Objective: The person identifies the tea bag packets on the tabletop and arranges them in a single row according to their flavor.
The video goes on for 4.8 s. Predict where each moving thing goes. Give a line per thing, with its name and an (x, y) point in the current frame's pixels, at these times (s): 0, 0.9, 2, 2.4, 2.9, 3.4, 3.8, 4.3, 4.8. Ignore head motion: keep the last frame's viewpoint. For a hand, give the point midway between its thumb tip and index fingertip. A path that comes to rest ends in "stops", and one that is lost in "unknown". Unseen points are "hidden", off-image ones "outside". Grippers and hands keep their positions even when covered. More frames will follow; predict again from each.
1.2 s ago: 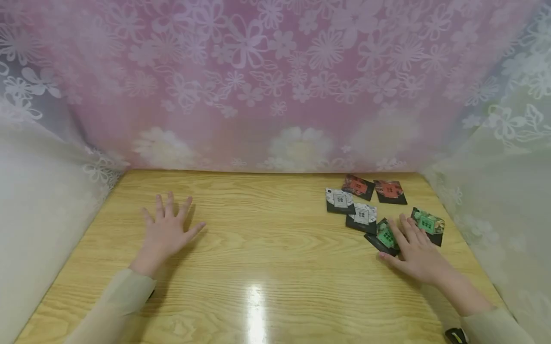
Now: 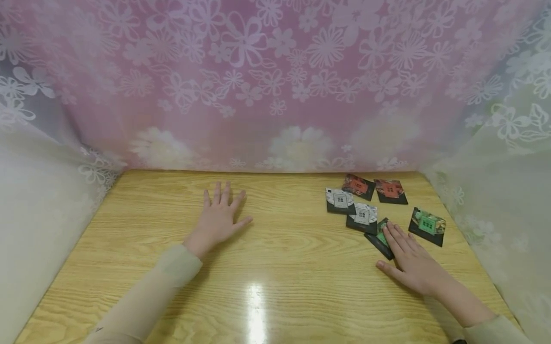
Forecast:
white and black tea packet: (340, 201) (340, 201) (339, 200) (339, 201) (334, 202) (327, 201) (317, 201) (303, 203) (282, 204)
left hand: (254, 204) (309, 207) (360, 215) (357, 217) (352, 218) (343, 216) (332, 217) (318, 219) unknown

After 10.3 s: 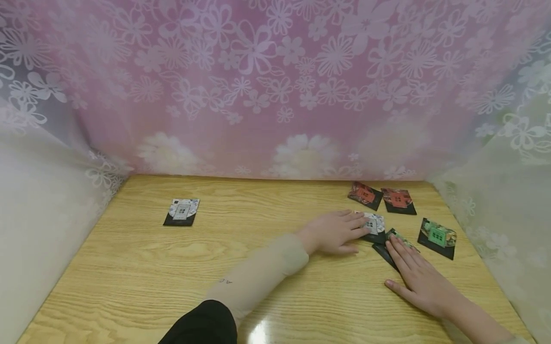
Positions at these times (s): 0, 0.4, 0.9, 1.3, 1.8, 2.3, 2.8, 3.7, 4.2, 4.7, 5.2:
white and black tea packet: (369, 227) (370, 226) (369, 226) (369, 226) (364, 224) (349, 220) (333, 215) (288, 215) (264, 215) (236, 214) (228, 214)
left hand: (371, 240) (379, 241) (378, 242) (381, 241) (375, 240) (360, 235) (342, 230) (298, 232) (274, 234) (246, 231) (238, 232)

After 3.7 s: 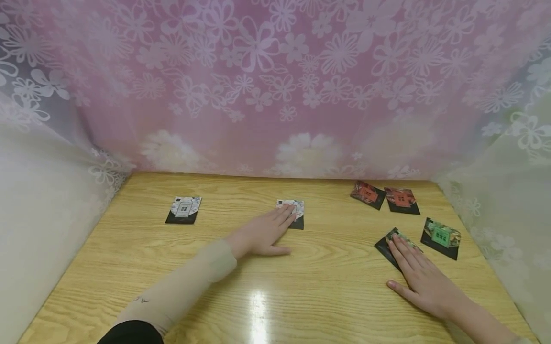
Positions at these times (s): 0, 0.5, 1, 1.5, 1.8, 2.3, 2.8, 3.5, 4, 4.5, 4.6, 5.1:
white and black tea packet: (290, 214) (266, 214) (238, 212) (230, 213) (230, 213) (231, 212) (228, 212) stops
green and black tea packet: (398, 248) (398, 248) (398, 248) (398, 248) (398, 248) (398, 248) (398, 248) (398, 248) (398, 248) (384, 238) (381, 236) (360, 227)
left hand: (300, 232) (276, 233) (248, 230) (240, 231) (249, 227) (250, 226) (245, 225) stops

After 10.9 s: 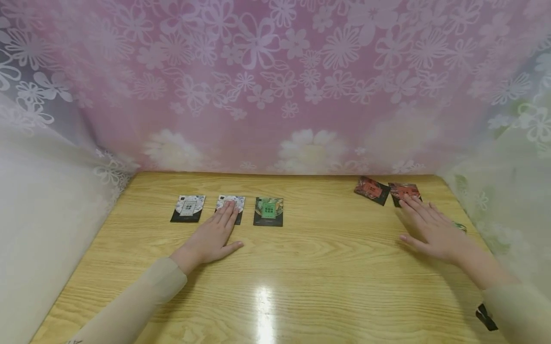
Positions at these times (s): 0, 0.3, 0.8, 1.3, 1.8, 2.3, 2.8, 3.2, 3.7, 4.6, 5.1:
green and black tea packet: (446, 234) (446, 234) (447, 232) (445, 232) (437, 230) (422, 226) (403, 223) (388, 221) (367, 219) (335, 215) (321, 214)
right hand: (405, 220) (425, 226) (433, 238) (431, 238) (425, 239) (410, 238) (391, 236) (377, 235) (359, 235) (328, 231) (314, 230)

